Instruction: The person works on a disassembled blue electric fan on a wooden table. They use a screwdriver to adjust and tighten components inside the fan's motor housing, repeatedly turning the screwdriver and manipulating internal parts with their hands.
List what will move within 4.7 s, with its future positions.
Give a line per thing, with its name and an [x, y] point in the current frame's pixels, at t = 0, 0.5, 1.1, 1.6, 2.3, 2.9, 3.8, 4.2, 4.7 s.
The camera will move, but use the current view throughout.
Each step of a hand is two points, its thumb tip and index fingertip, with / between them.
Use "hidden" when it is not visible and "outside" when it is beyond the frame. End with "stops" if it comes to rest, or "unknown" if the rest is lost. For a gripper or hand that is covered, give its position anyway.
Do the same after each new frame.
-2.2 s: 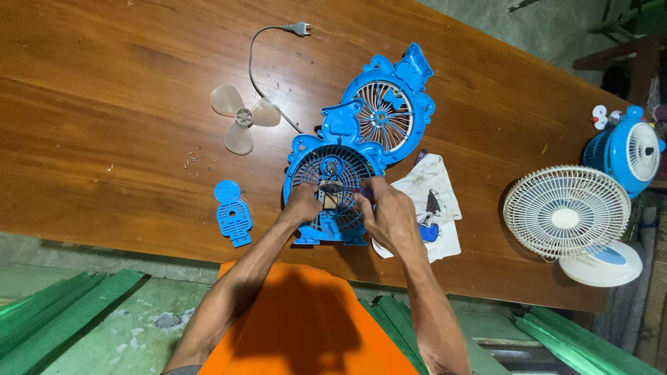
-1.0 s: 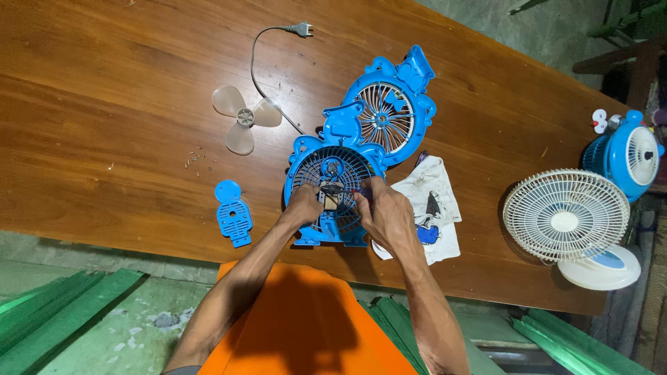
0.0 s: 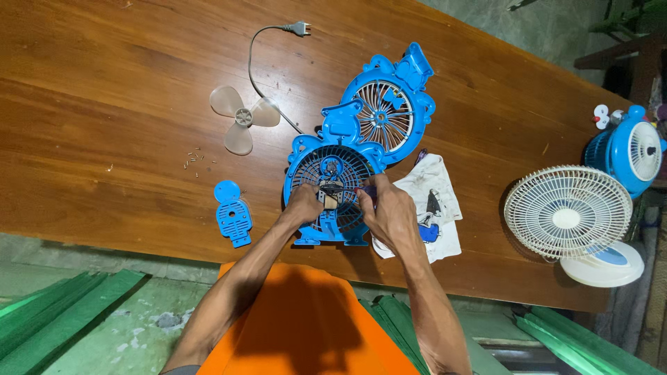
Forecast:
purple-handled screwdriver: [365, 191] [368, 191] [339, 191] [339, 190] [339, 192] [432, 197] [397, 217] stops
blue fan housing with motor: [331, 190] [332, 190] [333, 190] [332, 189] [333, 190] [335, 190] [346, 187] [338, 191] [334, 193]
left hand: [314, 204]/[317, 185] [315, 205]/[317, 186] [322, 205]/[320, 192] [325, 204]/[317, 187] [318, 205]/[320, 193] [336, 193]/[331, 186] [349, 200]/[334, 179] [326, 213]/[318, 204] [322, 217]/[313, 206]
right hand: [360, 191]/[369, 185] [362, 192]/[372, 187] [336, 197]/[350, 199] [337, 194]/[352, 193] [335, 190]/[352, 195] [441, 208]/[437, 210] [390, 210]/[392, 210] [334, 188]/[341, 192] [332, 195]/[338, 196]

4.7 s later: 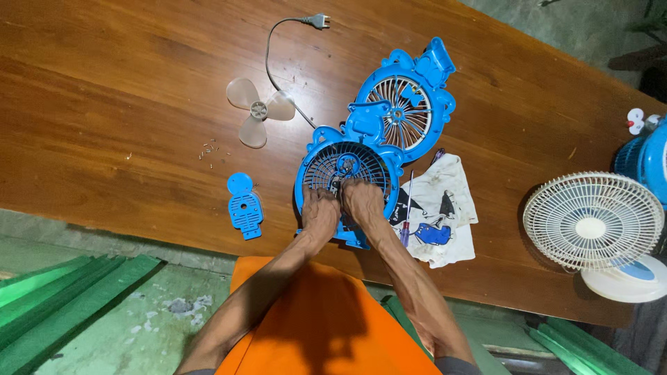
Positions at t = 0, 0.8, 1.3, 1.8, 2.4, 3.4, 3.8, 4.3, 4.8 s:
blue fan housing with motor: [347, 186] [354, 186] [355, 186] [353, 186] [353, 187] [353, 186] [353, 187] [353, 188] [366, 190]
left hand: [333, 210]/[325, 198] [317, 176]/[314, 166] [315, 174]/[312, 164] [315, 176]/[312, 165] [313, 177]/[310, 168] [313, 174]/[309, 166] [312, 174]/[308, 165] [314, 175]/[310, 168] [347, 178]/[344, 171]
right hand: [345, 188]/[351, 189] [352, 182]/[357, 192] [350, 185]/[357, 192] [350, 184]/[358, 187] [353, 187]/[361, 196] [351, 186]/[358, 194] [351, 188]/[357, 195] [353, 189]/[353, 194] [375, 191]/[372, 195]

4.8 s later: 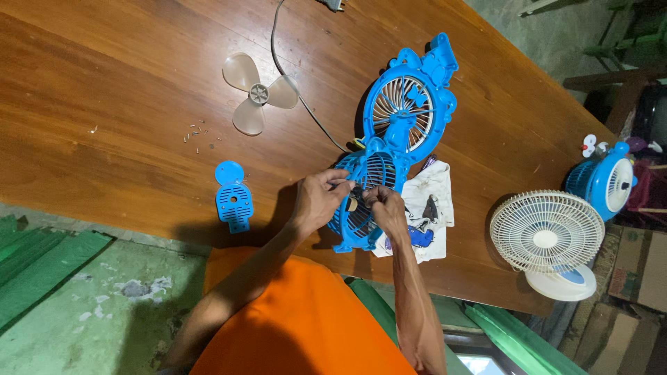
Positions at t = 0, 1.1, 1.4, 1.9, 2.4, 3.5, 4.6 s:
purple-handled screwdriver: [397, 218] [397, 218] [397, 218] [397, 218] [397, 218] [396, 208] [425, 214]
blue fan housing with motor: [365, 195] [363, 193] [360, 193] [352, 191] [349, 190] stops
left hand: [350, 185]/[346, 175] [336, 179]/[331, 173] [326, 177]/[323, 171] [314, 175]/[311, 170] [308, 175]/[306, 170] [345, 197]/[341, 179] [346, 194]/[344, 179]
right hand: [371, 195]/[367, 198] [363, 190]/[367, 199] [356, 193]/[362, 202] [349, 193]/[354, 190] [345, 192]/[356, 208] [391, 222]/[398, 218] [428, 218]/[438, 207]

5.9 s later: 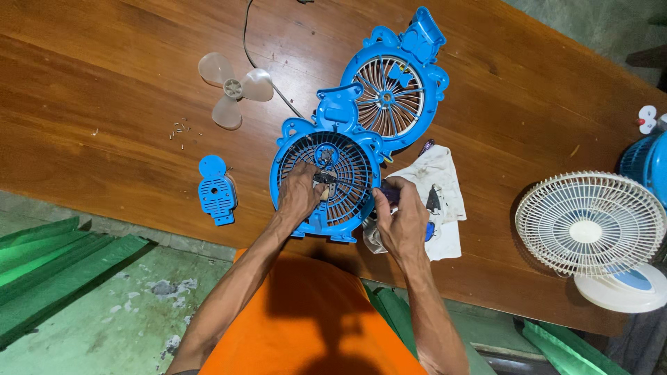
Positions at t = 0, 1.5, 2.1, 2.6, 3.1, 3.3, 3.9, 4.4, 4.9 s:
purple-handled screwdriver: [379, 192] [346, 185] [348, 194] [342, 191] [344, 192] [341, 193] [344, 193] [344, 192] [352, 195]
left hand: [322, 186]/[317, 172] [320, 188]/[308, 172] [309, 190]/[310, 179] [307, 189]/[313, 173] [304, 191]/[315, 179] [304, 189]/[315, 177] [304, 190]/[313, 179] [306, 188]/[314, 179] [329, 185]/[333, 173]
right hand: [374, 191]/[390, 182] [344, 192]/[356, 188] [340, 195]/[359, 184] [342, 191]/[349, 186] [341, 189]/[361, 179] [342, 196]/[347, 188] [344, 196]/[349, 187] [342, 195]/[356, 175] [349, 205]/[351, 185]

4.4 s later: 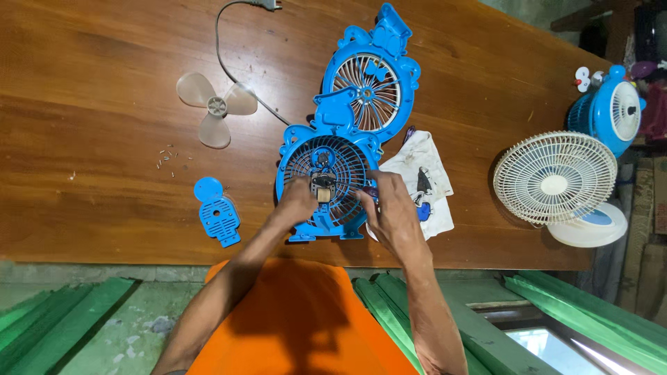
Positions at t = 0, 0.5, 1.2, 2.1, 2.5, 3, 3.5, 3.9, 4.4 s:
purple-handled screwdriver: [366, 191] [373, 192] [391, 193] [404, 205] [409, 206] [399, 199] [363, 183] stops
left hand: [307, 194]/[312, 184] [331, 187]/[332, 174] [334, 183]/[336, 177] [339, 181]/[334, 174] [335, 177]/[334, 173] [286, 162]/[283, 159] [256, 183]/[251, 179] [257, 184]/[254, 178] [264, 177]/[258, 164]
right hand: [363, 194]/[373, 173] [370, 201]/[370, 183] [394, 195]/[401, 182] [411, 201]/[423, 193] [419, 200]/[433, 191] [409, 192]/[418, 187] [360, 176]/[370, 174] stops

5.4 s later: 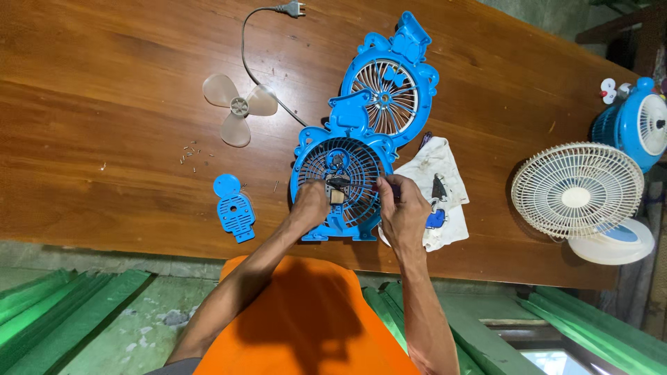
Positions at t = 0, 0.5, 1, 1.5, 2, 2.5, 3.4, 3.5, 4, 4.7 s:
purple-handled screwdriver: [377, 187] [351, 188] [347, 184] stops
right hand: [380, 179]/[388, 180] [347, 187]/[366, 195] [346, 185]/[354, 167] [341, 189]/[361, 187] [352, 187]/[363, 187] [343, 201]/[346, 194] [344, 187]/[364, 179] [352, 185]/[364, 188] [353, 199]/[345, 184] [352, 194]/[348, 181]

